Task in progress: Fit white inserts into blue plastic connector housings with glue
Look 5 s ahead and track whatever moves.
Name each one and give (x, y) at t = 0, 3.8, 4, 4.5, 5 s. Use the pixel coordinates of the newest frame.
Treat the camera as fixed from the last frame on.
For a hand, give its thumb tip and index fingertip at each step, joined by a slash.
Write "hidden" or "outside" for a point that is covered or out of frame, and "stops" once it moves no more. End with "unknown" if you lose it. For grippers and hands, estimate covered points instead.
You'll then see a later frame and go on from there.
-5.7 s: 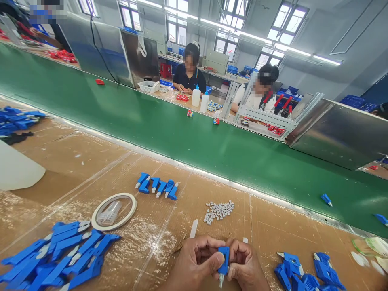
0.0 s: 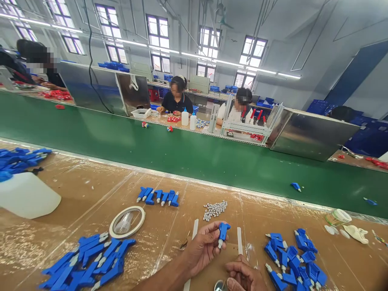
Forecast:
blue connector housing: (223, 233) (227, 244) (226, 245) (220, 234) (222, 231)
blue connector housing: (296, 187) (296, 187) (296, 187) (296, 187) (247, 175)
left hand: (222, 232)/(225, 226) (227, 241)/(231, 239) (226, 241)/(231, 238) (220, 232)/(225, 227) (219, 232)/(225, 228)

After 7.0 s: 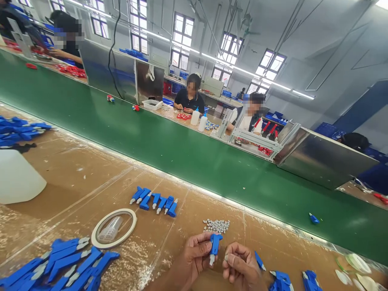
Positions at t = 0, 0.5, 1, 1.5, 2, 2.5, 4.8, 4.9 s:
blue connector housing: (215, 246) (217, 253) (217, 261) (216, 266) (216, 266) (219, 263) (131, 200) (131, 200)
blue connector housing: (314, 218) (314, 218) (314, 218) (314, 218) (314, 218) (314, 218) (260, 215) (252, 244)
left hand: (214, 243)/(218, 237) (216, 252)/(219, 241) (220, 251)/(217, 259) (219, 253)/(213, 261) (219, 255)/(213, 265) (218, 253)/(224, 257) (217, 256)/(217, 254) unknown
right hand: (226, 255)/(223, 262) (226, 258)/(222, 265) (225, 266)/(223, 274) (223, 268)/(217, 276) (225, 279)/(212, 272) (224, 273)/(227, 275) (255, 217)/(251, 213) (250, 241)/(241, 235)

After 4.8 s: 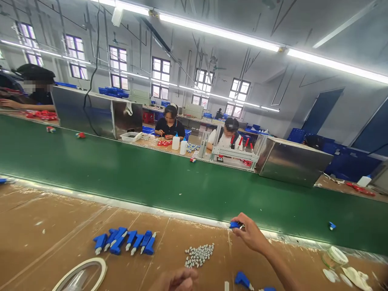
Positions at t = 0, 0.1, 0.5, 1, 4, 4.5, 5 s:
blue connector housing: (236, 225) (224, 255) outside outside outside outside (191, 286)
right hand: (236, 229)/(232, 226) (230, 255)/(221, 251) outside outside unknown

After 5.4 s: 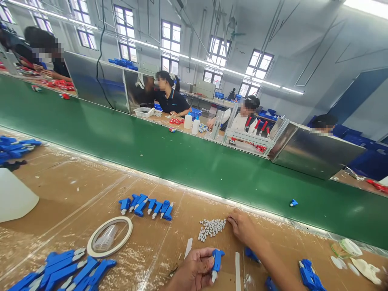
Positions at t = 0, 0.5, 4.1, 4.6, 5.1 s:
blue connector housing: (217, 261) (218, 262) (217, 265) (216, 267) (217, 273)
right hand: (231, 218)/(226, 223) (221, 219)/(223, 220) unknown

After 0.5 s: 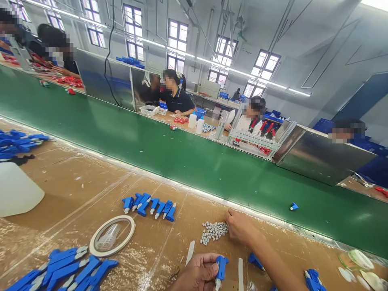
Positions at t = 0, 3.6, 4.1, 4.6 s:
blue connector housing: (221, 269) (220, 274) (219, 275) (220, 281)
left hand: (219, 265)/(222, 263) (219, 266)/(223, 262) (219, 268)/(222, 264) (219, 273)/(223, 270)

